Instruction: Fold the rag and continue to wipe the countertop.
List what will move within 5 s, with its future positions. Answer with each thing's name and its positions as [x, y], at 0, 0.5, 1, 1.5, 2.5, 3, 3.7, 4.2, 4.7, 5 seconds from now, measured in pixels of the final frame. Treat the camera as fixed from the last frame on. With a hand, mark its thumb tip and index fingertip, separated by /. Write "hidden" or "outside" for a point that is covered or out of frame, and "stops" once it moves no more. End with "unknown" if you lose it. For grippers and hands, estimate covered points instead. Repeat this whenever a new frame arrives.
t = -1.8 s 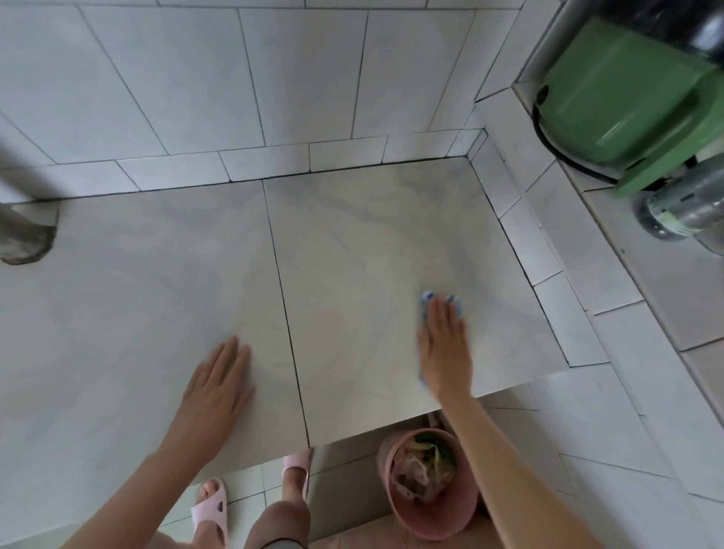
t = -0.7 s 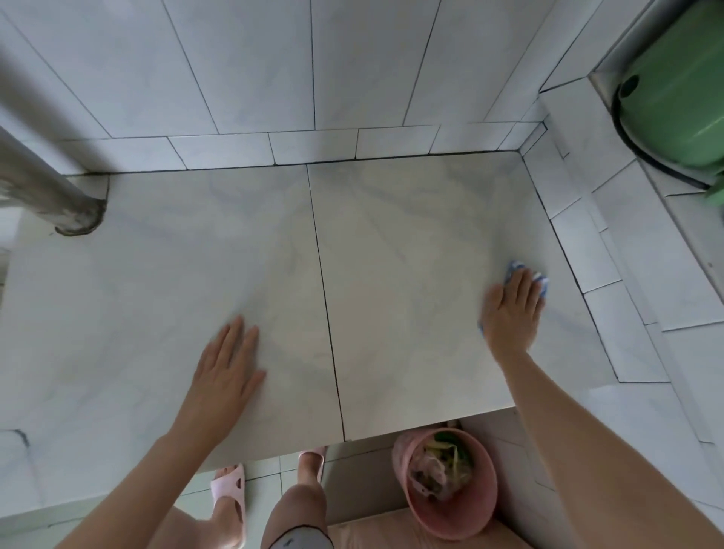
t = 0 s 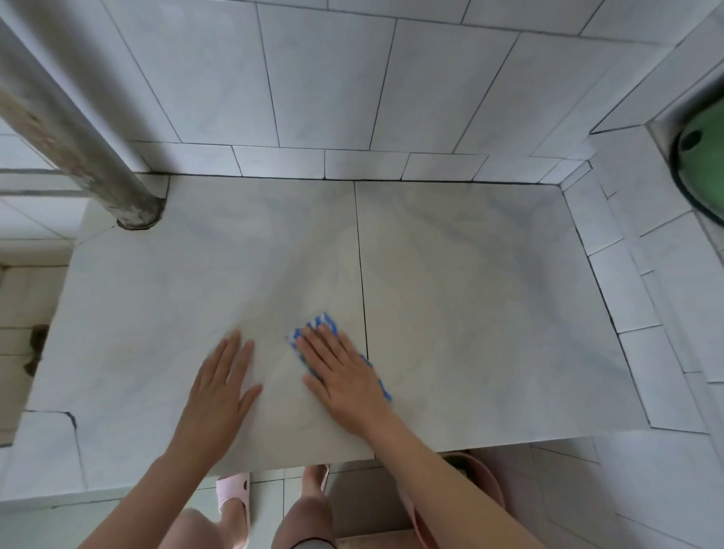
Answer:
blue and white wavy-striped rag: [320, 336] [520, 290] [428, 232] [375, 243] [370, 249] [472, 197] [386, 231] [429, 210] [337, 276] [394, 234]
left hand: [262, 374]/[246, 345] [278, 354]/[259, 328] [286, 348]/[268, 318] [285, 338]/[267, 309] [309, 308]/[290, 281] [324, 293]/[306, 270] [321, 292]/[303, 271] [313, 294]/[296, 271] [278, 312]/[263, 290] [249, 321]/[237, 299]
right hand: [308, 370]/[305, 334] [504, 300]/[509, 300] [406, 243]/[420, 220] [362, 267]/[362, 242] [369, 274]/[358, 249] [452, 207]/[468, 188] [377, 254]/[373, 231] [410, 222]/[420, 202] [328, 302]/[323, 277] [373, 246]/[390, 225]

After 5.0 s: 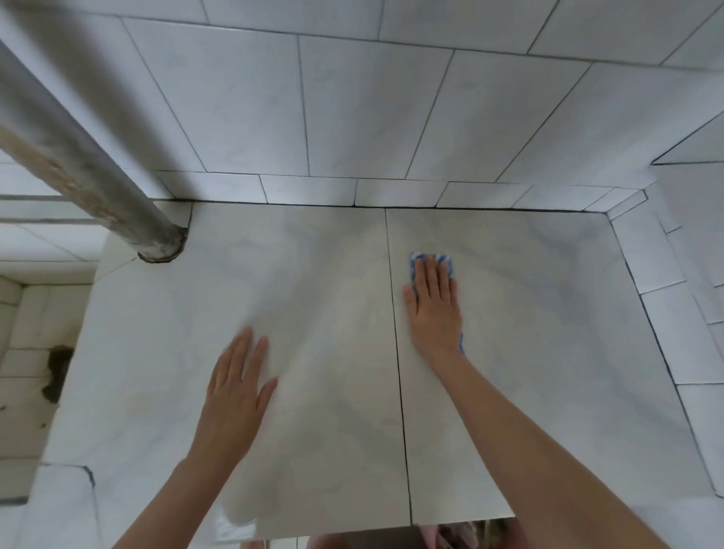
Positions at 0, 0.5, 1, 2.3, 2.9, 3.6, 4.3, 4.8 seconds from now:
blue and white wavy-striped rag: [431, 271] [247, 327] [318, 268] [225, 242] [205, 229] [101, 407] [114, 273] [70, 441]
left hand: [277, 371]/[263, 340] [209, 395]/[197, 364] [162, 406]/[155, 370] [120, 440]/[118, 396] [119, 441]/[116, 396] [40, 529]/[60, 476] outside outside
right hand: [408, 285]/[425, 258] [226, 365]/[228, 332] [301, 287]/[314, 266] [207, 263]/[222, 231] [197, 253]/[191, 225] [95, 450]/[85, 410] [97, 298]/[108, 262] [52, 491]/[64, 438]

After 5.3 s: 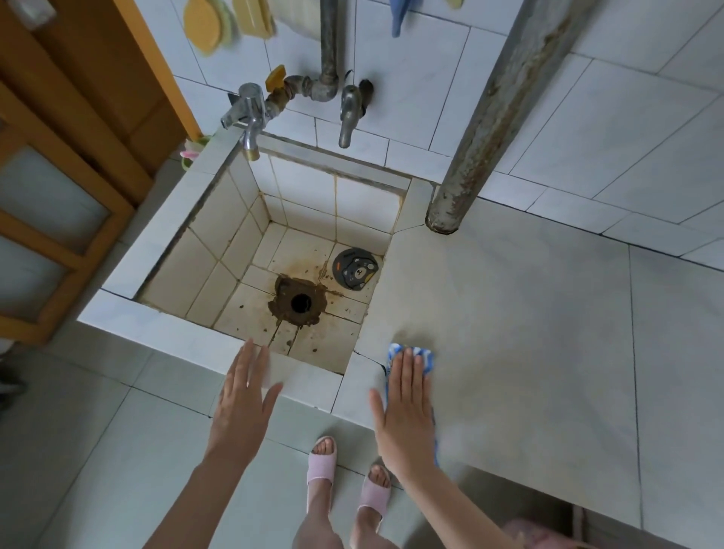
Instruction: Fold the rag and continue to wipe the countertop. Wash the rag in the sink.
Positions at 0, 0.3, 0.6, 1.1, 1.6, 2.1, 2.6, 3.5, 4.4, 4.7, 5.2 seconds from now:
blue and white wavy-striped rag: [411, 363] [334, 361] [287, 357] [274, 367] [289, 374] [255, 279] [250, 213] [250, 186] [253, 183] [257, 190] [263, 199]
chrome faucet lever handle: [241, 104] [241, 104] [241, 104] [241, 104] [241, 104] [241, 104] [241, 104] [254, 106] [274, 134] stops
left hand: [281, 377]/[262, 348] [248, 379]/[240, 345] [223, 363]/[224, 336] [242, 351]/[261, 338] [275, 373]/[275, 362] [235, 274]/[235, 267] [236, 208]/[234, 198] [240, 179]/[243, 174] [242, 175]/[250, 167] [242, 177]/[252, 171] [234, 193]/[243, 187]
right hand: [375, 382]/[402, 355] [299, 381]/[325, 352] [262, 392]/[278, 347] [278, 396]/[274, 351] [290, 384]/[288, 370] [266, 285]/[276, 266] [254, 137]/[268, 126] [235, 126]/[257, 93] [292, 194]/[294, 183] [271, 188]/[273, 187] [280, 191]/[283, 189]

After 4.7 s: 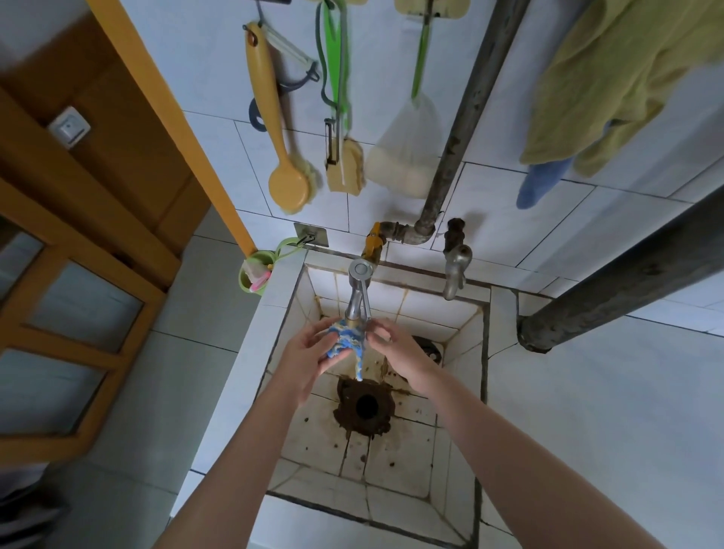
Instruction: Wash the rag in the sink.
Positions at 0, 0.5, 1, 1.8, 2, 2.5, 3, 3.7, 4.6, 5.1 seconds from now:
blue and white wavy-striped rag: [348, 341] [352, 347] [352, 348] [340, 347] [336, 346] [331, 341] [328, 337] [373, 334] [388, 333] [379, 329]
left hand: [336, 336]/[342, 322] [324, 346]/[329, 334] [338, 345]/[336, 345] [319, 330]/[321, 332] [316, 331]/[316, 331] [307, 328]/[306, 328] [304, 326]/[303, 326] [346, 325]/[347, 327] [354, 333]/[353, 324] [345, 334]/[346, 325]
right hand: [362, 336]/[358, 328] [369, 335]/[370, 330] [368, 333]/[359, 316] [359, 326]/[366, 333] [359, 331]/[361, 329] [360, 326]/[357, 319] [360, 318]/[357, 314] [400, 310]/[397, 309] [426, 311]/[422, 309] [413, 309]/[410, 308]

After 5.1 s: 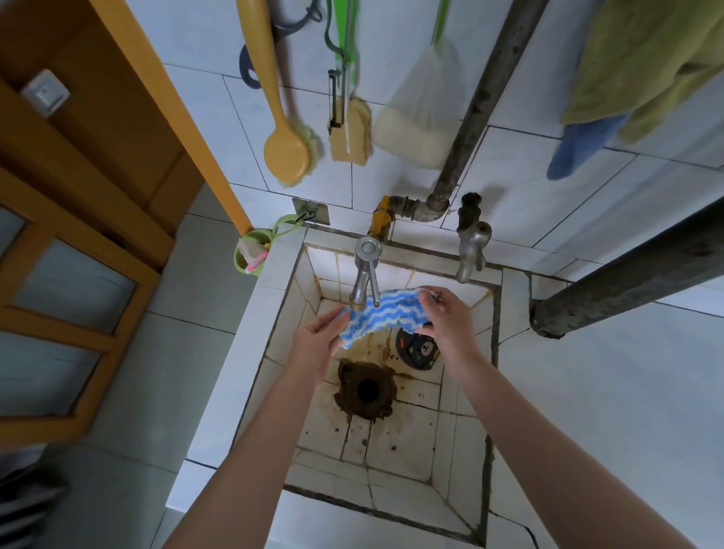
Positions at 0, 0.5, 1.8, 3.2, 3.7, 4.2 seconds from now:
blue and white wavy-striped rag: [385, 314] [395, 310] [392, 307] [335, 313] [328, 311] [321, 306]
left hand: [348, 319]/[349, 309] [352, 310]/[353, 306] [352, 309]/[352, 298] [295, 301]/[295, 287] [290, 296]/[289, 281] [281, 296]/[280, 283]
right hand: [422, 292]/[418, 291] [433, 288]/[430, 287] [436, 289]/[432, 287] [376, 302]/[377, 299] [369, 304]/[369, 302] [361, 301]/[363, 296]

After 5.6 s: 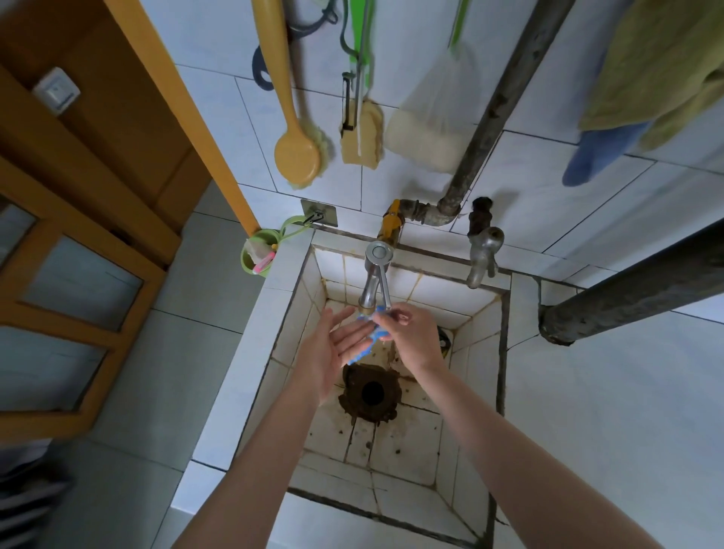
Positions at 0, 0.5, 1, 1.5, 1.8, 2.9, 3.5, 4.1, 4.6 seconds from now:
blue and white wavy-striped rag: [368, 338] [374, 339] [354, 353] [361, 361] [361, 359] [347, 333] [347, 330] [353, 332] [352, 334]
left hand: [336, 308]/[360, 310] [369, 331]/[370, 322] [345, 346]/[348, 342] [356, 346]/[364, 330] [367, 349]/[367, 341] [347, 336]/[356, 320] stops
right hand: [374, 312]/[374, 313] [375, 304]/[369, 315] [376, 312]/[374, 314] [351, 317]/[350, 313] [380, 306]/[366, 322] [352, 329]/[340, 317] [344, 318]/[335, 308] [354, 321]/[343, 313] [354, 319]/[342, 312]

